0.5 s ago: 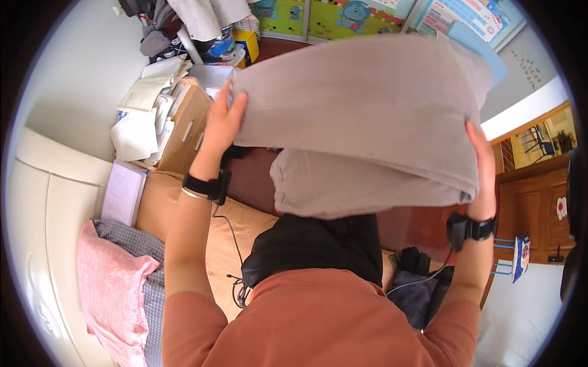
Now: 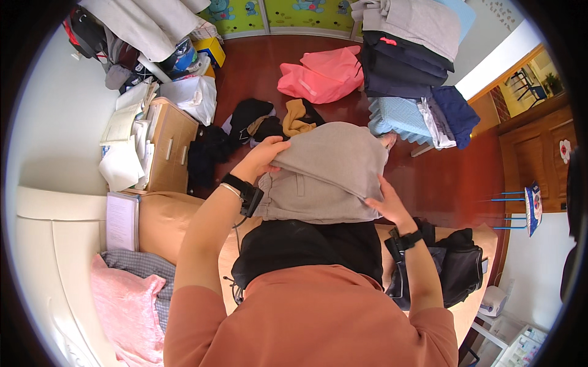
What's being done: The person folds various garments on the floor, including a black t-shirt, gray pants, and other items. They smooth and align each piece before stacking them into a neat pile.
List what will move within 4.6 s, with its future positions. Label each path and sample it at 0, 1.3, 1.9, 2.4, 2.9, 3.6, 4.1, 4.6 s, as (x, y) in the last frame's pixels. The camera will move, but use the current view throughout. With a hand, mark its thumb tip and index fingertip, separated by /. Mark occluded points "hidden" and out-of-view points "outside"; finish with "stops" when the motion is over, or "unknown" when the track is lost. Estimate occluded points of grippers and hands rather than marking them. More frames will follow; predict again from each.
gray sweatpants: (326, 172) (346, 173) (334, 159) (335, 169) (329, 158) (327, 156) (401, 173) (514, 272)
left hand: (291, 145)/(285, 141) (277, 153)/(264, 139) (294, 146)/(294, 143) (306, 149)/(299, 132) (307, 150)/(306, 114) (320, 214)/(348, 176) (309, 181)/(322, 137) (288, 149)/(299, 129)
right hand: (370, 200)/(379, 175) (430, 194)/(427, 179) (292, 190)/(292, 158) (373, 177)/(364, 172) (358, 170)/(353, 165) (357, 174)/(347, 166) (411, 193)/(406, 177) (492, 285)/(505, 277)

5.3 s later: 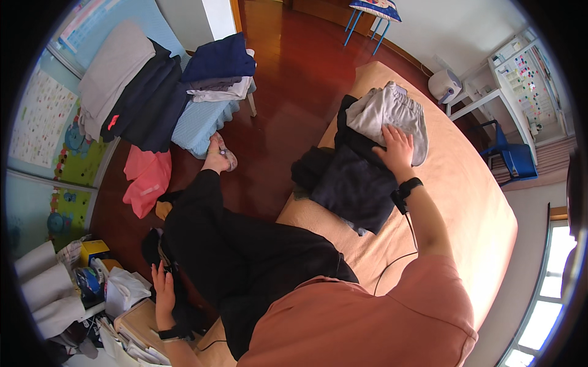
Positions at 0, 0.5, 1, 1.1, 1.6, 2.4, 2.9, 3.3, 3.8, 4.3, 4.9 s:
gray sweatpants: (390, 119) (402, 111) (393, 119) (393, 114) (398, 118) stops
mustard yellow ribbed cardigan: (163, 209) (163, 209) (163, 209) (163, 209) (163, 209) (163, 209) (175, 219) (185, 214) (173, 227) (152, 276) (152, 272)
left hand: (168, 274)/(161, 262) (167, 280)/(162, 271) (180, 285)/(176, 278) (183, 292)/(180, 286) (163, 316)/(167, 310) outside (222, 318)/(200, 311) (213, 331)/(196, 322) (199, 324)/(185, 314) (118, 290)/(116, 280) (144, 291)/(137, 277)
right hand: (378, 150)/(384, 126) (393, 138)/(397, 116) (374, 132)/(387, 112) (375, 115)/(386, 97) (345, 84)/(349, 70) (136, 209)/(130, 204) (187, 223)/(186, 220) (196, 234)/(195, 229) (158, 224)/(159, 222) (151, 264)/(144, 254) (151, 292)/(146, 287)

